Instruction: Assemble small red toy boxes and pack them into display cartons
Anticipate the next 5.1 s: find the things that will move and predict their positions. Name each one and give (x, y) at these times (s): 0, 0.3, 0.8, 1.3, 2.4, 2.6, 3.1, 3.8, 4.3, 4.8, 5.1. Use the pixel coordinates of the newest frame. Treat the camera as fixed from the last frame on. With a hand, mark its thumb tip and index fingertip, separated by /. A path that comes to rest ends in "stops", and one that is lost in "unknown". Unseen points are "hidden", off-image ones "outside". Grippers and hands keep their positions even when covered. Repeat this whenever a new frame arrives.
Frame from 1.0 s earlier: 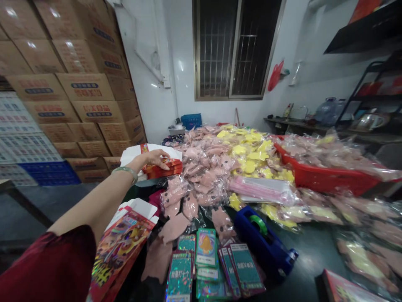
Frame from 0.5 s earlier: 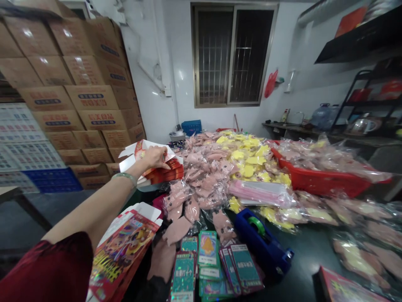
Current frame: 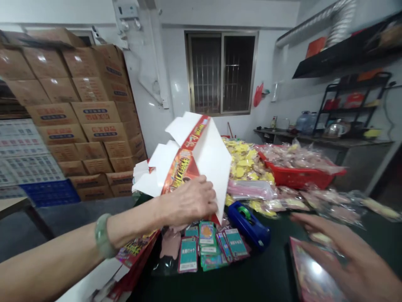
red and white display carton: (192, 164) (262, 259) (263, 274) outside outside outside outside outside outside outside outside
left hand: (212, 207)/(206, 209) outside (148, 106)/(180, 107) outside unknown
right hand: (299, 245)/(293, 222) (279, 237)/(268, 212) (328, 222)/(310, 200) (272, 259)/(261, 240) outside/(227, 262) outside/(238, 272) outside outside (250, 296)/(234, 241) (252, 285)/(237, 248) (242, 280)/(229, 249)

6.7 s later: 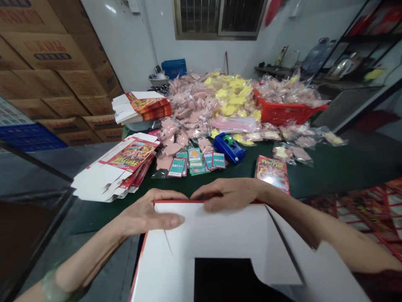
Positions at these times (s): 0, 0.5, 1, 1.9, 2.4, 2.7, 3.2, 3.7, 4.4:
red and white display carton: (226, 256) outside outside (195, 263) (190, 238) (188, 216) (188, 200) (185, 200) (192, 199)
left hand: (180, 224)/(187, 204) (187, 266)/(196, 234) (193, 251)/(202, 219) (188, 230)/(195, 202) (185, 221)/(190, 191) (184, 214)/(194, 193) (184, 198)/(199, 177) (169, 204)/(167, 168) (181, 202)/(148, 179)
right hand: (204, 204)/(192, 199) (274, 259)/(243, 218) (235, 274)/(222, 214) (211, 228)/(212, 181) unknown

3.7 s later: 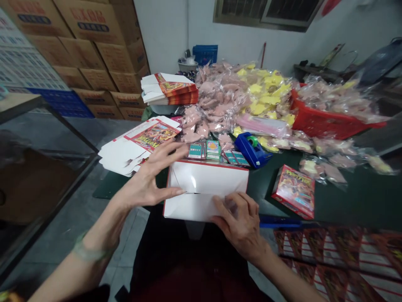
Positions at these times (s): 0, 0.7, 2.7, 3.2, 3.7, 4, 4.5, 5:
red and white display carton: (205, 193) (208, 193) (204, 184) (200, 181) (283, 156) (357, 133) outside (367, 214)
left hand: (187, 193)/(191, 156) (194, 193)/(167, 163) (178, 151)/(178, 142) (218, 146)/(217, 145) unknown
right hand: (216, 214)/(215, 199) (214, 211)/(215, 196) (252, 212)/(259, 194) (271, 232)/(282, 216) (312, 231)/(321, 209) (345, 201)/(318, 188) outside outside

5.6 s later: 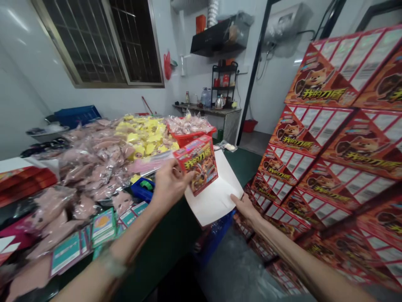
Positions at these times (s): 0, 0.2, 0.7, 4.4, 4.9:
red and white display carton: (215, 193) (209, 195) (213, 190) (212, 176) (212, 176)
small red toy box: (198, 164) (213, 169) (218, 170) (216, 165) (216, 165)
left hand: (194, 171)/(187, 166) (209, 175)/(204, 171) (212, 169)/(208, 166) unknown
right hand: (230, 194)/(236, 192) (230, 201)/(235, 197) (235, 199)/(242, 184) unknown

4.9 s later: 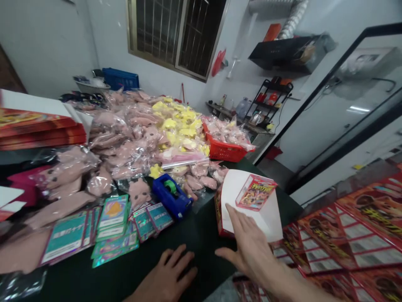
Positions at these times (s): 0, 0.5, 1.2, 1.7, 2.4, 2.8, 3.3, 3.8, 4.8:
left hand: (178, 297)/(198, 271) outside outside unknown
right hand: (219, 236)/(224, 198) (230, 232)/(229, 218) outside unknown

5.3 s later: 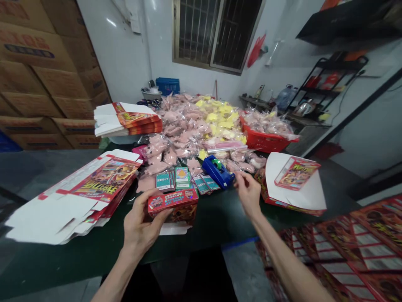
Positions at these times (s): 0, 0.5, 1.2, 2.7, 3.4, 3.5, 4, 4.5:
small red toy box: (174, 210) (173, 209) (173, 207) (173, 218) (178, 213) (177, 211) (160, 214) (150, 221)
left hand: (167, 209)/(156, 191) (169, 206)/(158, 192) (167, 203)/(158, 191) (169, 216)/(178, 204) (167, 216)/(177, 203) (166, 212)/(172, 203) (140, 230)/(121, 202) (146, 235)/(143, 225)
right hand: (233, 178)/(229, 175) (227, 170)/(227, 171) (231, 169)/(230, 170) (173, 211)/(178, 228) (172, 218)/(179, 234) (171, 223)/(178, 235) (164, 215)/(162, 212) (184, 156)/(187, 153)

